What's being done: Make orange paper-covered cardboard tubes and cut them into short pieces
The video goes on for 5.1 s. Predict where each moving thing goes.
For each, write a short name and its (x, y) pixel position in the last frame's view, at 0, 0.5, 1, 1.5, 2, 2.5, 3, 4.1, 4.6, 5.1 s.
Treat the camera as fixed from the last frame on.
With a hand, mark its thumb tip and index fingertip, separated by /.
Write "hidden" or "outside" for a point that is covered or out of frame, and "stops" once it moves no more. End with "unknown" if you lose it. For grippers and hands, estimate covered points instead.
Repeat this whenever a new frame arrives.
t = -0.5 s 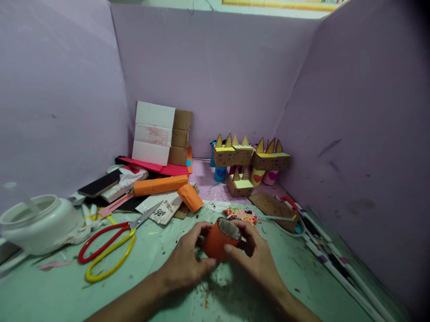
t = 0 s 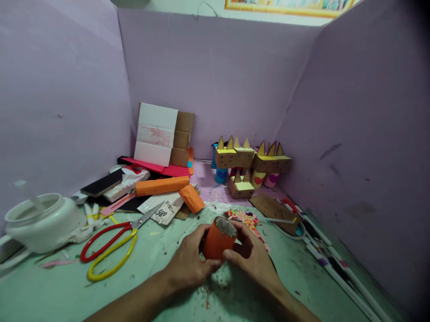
short orange paper-covered tube: (220, 239) (231, 239) (223, 242) (222, 240) (223, 245) (214, 242) (208, 233) (249, 230) (248, 228) (236, 249)
short orange paper-covered tube: (192, 199) (192, 199) (192, 199) (192, 199) (192, 199) (192, 199) (192, 199) (192, 199) (196, 199) (209, 248)
left hand: (226, 264)/(222, 232) (213, 259)/(218, 228) (218, 262)/(224, 230) (235, 269)/(229, 236) unknown
right hand: (222, 252)/(223, 226) (224, 253)/(226, 226) (220, 262)/(221, 227) (217, 261)/(219, 234) (221, 260)/(220, 230) (235, 246)/(227, 224) (245, 230)/(254, 232) (240, 229)/(246, 219) (243, 238)/(246, 218) (233, 267)/(231, 237)

